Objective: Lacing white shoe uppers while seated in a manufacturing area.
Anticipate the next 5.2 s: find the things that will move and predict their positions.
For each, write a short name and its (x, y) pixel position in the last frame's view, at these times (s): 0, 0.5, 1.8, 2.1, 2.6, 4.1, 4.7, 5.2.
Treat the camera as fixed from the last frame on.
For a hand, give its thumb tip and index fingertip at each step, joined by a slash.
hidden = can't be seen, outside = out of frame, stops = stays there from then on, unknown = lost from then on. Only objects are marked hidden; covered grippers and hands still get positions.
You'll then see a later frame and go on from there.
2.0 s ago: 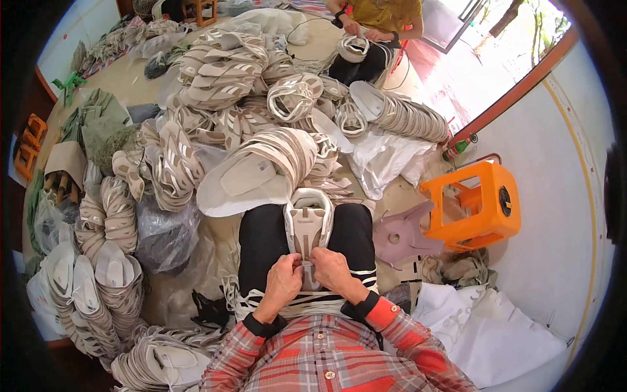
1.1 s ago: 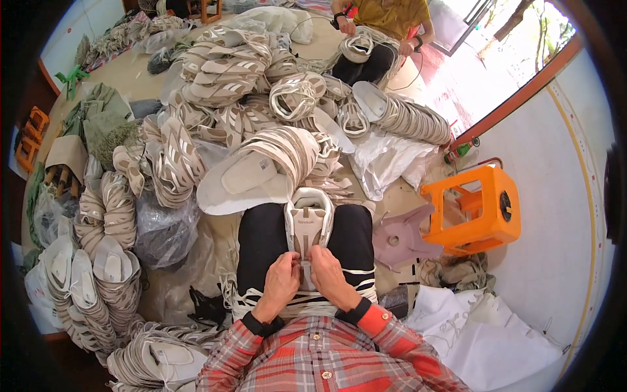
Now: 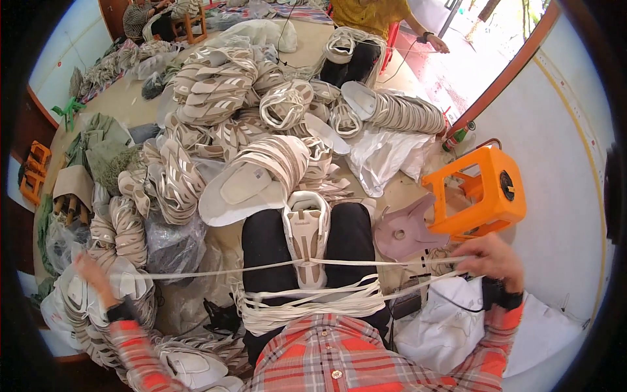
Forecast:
flat white shoelace: (306, 261) (312, 260) (316, 259) (318, 261) (354, 234) (306, 186) (312, 260) (316, 261)
left hand: (74, 278)/(70, 273) (139, 267)/(145, 260) (317, 267)/(319, 263) (321, 270)/(325, 264) (286, 282)/(296, 271) (282, 263)/(286, 270) (268, 252)/(272, 248) (314, 259)/(319, 252)
right hand: (462, 270)/(457, 259) (409, 259)/(401, 253) (323, 259)/(319, 255) (323, 259)/(320, 254) (429, 129)/(399, 137) unknown

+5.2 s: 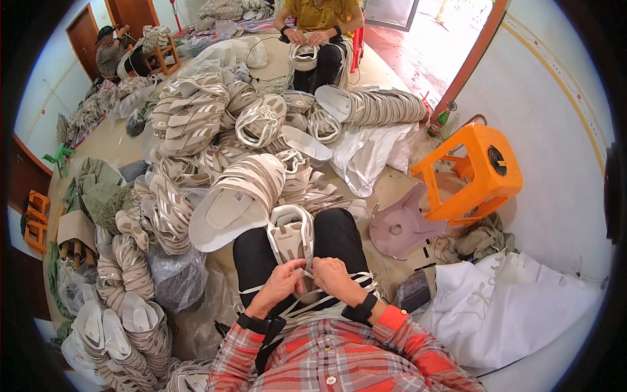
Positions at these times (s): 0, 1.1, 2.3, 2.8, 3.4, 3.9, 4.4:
flat white shoelace: (306, 271) (307, 270) (197, 226) (267, 294) (242, 311) (258, 312) (294, 280)
left hand: (302, 271)/(308, 263) (296, 258)/(297, 253) (88, 269)/(86, 260) (258, 304)/(259, 305) (143, 336)/(142, 336) (219, 287)/(219, 282) (287, 279)/(284, 283)
right hand: (313, 269)/(317, 268) (316, 273)/(315, 267) (281, 250)/(288, 253) (268, 283)/(265, 271) (337, 273)/(342, 272) (324, 295)/(326, 293) (299, 275)/(294, 268)

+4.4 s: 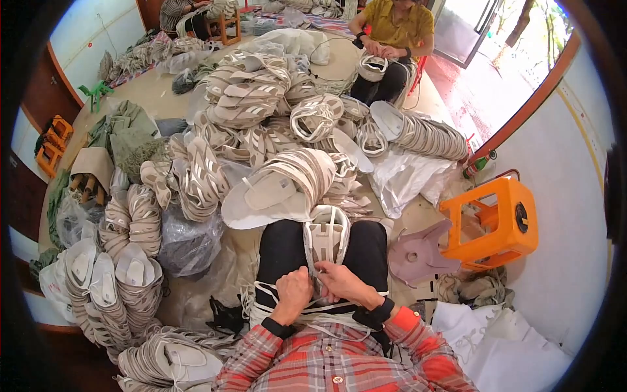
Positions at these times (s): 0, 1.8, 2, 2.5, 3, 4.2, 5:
flat white shoelace: (313, 278) (352, 266) (371, 274) (336, 266) (308, 264) (318, 264) (247, 270)
left hand: (306, 276)/(302, 279) (290, 290)/(288, 291) (312, 266)/(314, 259) (326, 241)/(316, 242) (237, 242)/(236, 237) (303, 251)/(304, 250) unknown
right hand: (320, 275)/(316, 267) (550, 206)/(550, 203) (603, 231)/(604, 228) (361, 254)/(360, 252) (340, 272)/(342, 268) (338, 277)/(342, 276) (305, 276)/(305, 275)

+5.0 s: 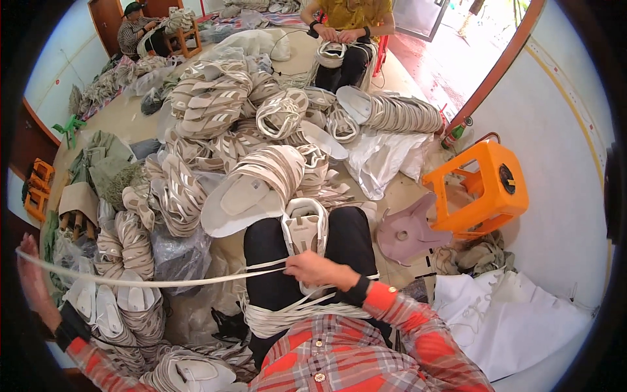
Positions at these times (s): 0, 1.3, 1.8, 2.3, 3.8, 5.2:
flat white shoelace: (235, 276) (293, 263) (299, 253) (302, 254) (314, 253) (282, 247)
right hand: (292, 273)/(293, 271) (299, 257)/(293, 250) (329, 235)/(327, 232) (405, 207)/(408, 210) (322, 253)/(323, 247) (335, 283)/(339, 274)

